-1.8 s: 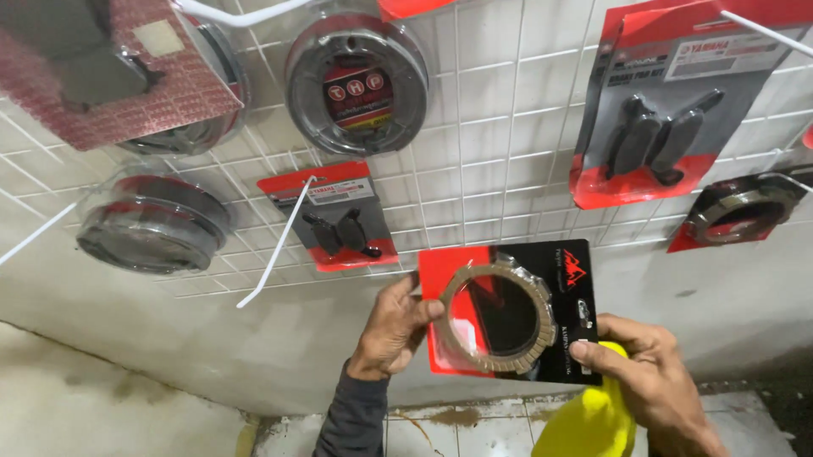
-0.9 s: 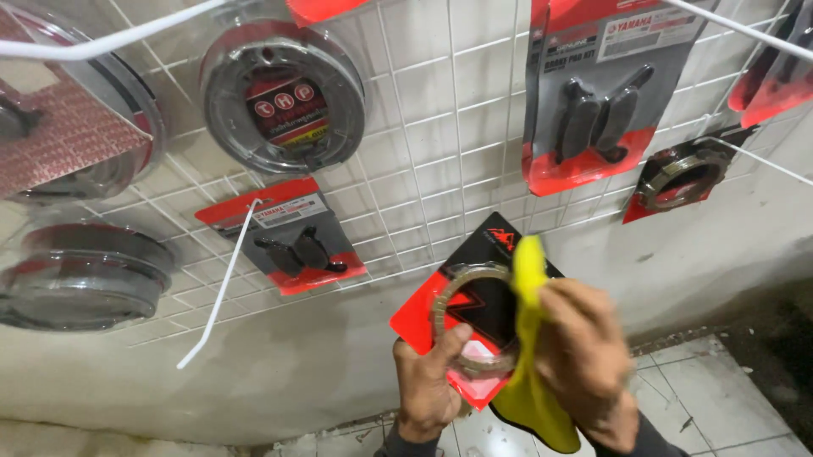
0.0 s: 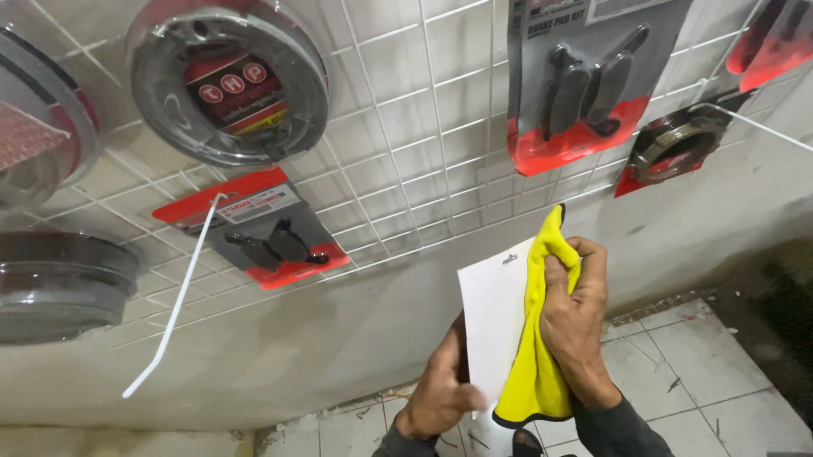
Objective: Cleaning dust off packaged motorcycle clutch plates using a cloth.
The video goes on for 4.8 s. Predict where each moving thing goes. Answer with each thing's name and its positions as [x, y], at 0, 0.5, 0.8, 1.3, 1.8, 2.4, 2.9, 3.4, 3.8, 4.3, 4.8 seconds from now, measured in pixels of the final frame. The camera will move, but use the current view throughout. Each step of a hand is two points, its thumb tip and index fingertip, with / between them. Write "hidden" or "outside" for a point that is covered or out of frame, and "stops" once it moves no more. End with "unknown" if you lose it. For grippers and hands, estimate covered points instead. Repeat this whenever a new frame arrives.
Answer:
red and black clutch plate package: [498, 328] [481, 338] [460, 299] [448, 309] [456, 326] [455, 328] [449, 324] [451, 326] [440, 326] [446, 346] [465, 362]
yellow cleaning cloth: [540, 333] [538, 299] [458, 384] [529, 379] [527, 377] [506, 352] [468, 371] [493, 361] [490, 349] [459, 383] [480, 406]
left hand: [492, 410]/[489, 299] [468, 384]/[467, 306] [412, 325]/[433, 312] [419, 338]/[419, 309] [455, 330]/[466, 309] [447, 332]/[459, 311] [440, 335]/[443, 300] [440, 339]/[452, 317] [434, 341]/[445, 317] [444, 371]/[454, 362] [447, 378]/[453, 351]
right hand: [551, 265]/[558, 247] [549, 250]/[546, 227] [440, 403]/[436, 401] [523, 355]/[511, 317] [465, 403]/[462, 383] [470, 368]/[451, 350] [468, 375]/[438, 352] [462, 357]/[436, 330] [475, 350]/[471, 341] [456, 330]/[416, 316] [432, 382]/[432, 370]

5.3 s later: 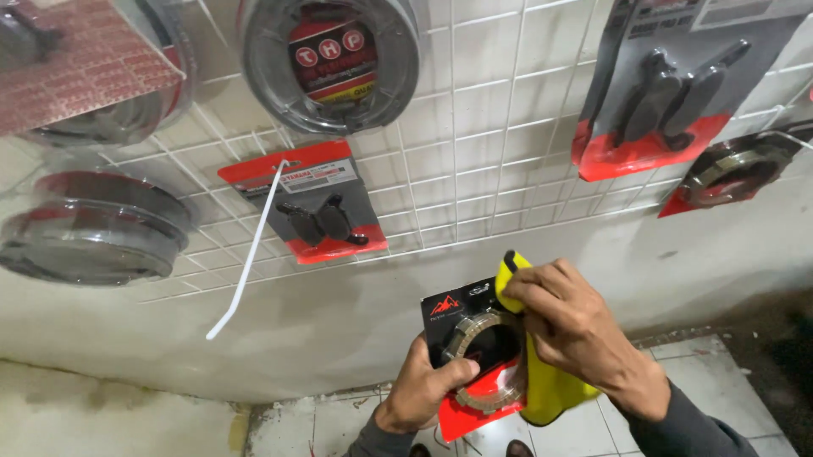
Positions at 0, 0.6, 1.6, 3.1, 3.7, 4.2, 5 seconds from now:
red and black clutch plate package: [480, 355] [486, 359] [479, 360] [466, 334] [469, 335] [469, 358] [448, 308]
yellow cleaning cloth: [544, 362] [524, 304] [517, 294] [508, 348] [498, 388] [515, 373] [528, 339]
left hand: [467, 368]/[482, 336] [464, 369]/[480, 350] [459, 371]/[476, 335] [444, 334]/[457, 316] [452, 334]/[462, 314] [462, 372]/[470, 341] [440, 332]/[425, 300]
right hand: [535, 313]/[506, 292] [510, 317]/[498, 290] [519, 306]/[498, 287] [475, 380]/[448, 360] [510, 362]/[487, 341] [495, 323]/[474, 310] [512, 373]/[504, 356]

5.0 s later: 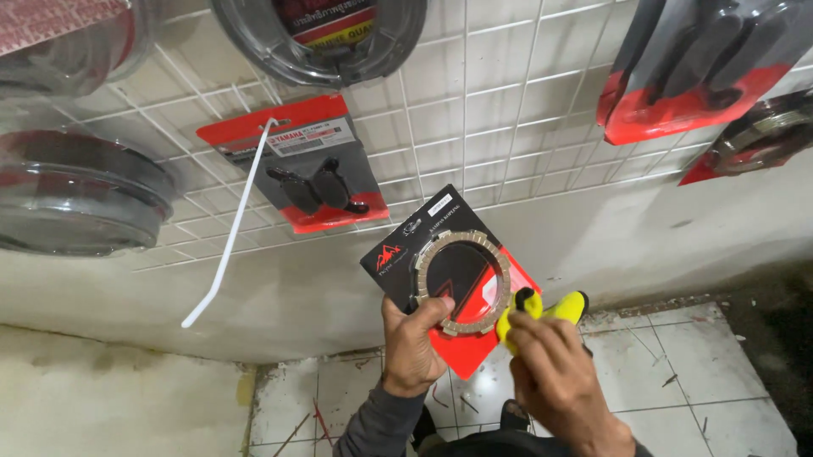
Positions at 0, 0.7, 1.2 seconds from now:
red and black clutch plate package: [453, 282] [456, 287] [476, 312]
yellow cleaning cloth: [539, 317] [526, 339] [523, 272]
left hand: [444, 307]/[429, 273] [442, 312]/[428, 278] [454, 331]/[448, 294]
right hand: [519, 351]/[512, 334] [543, 327]/[530, 321] [540, 309]/[518, 278]

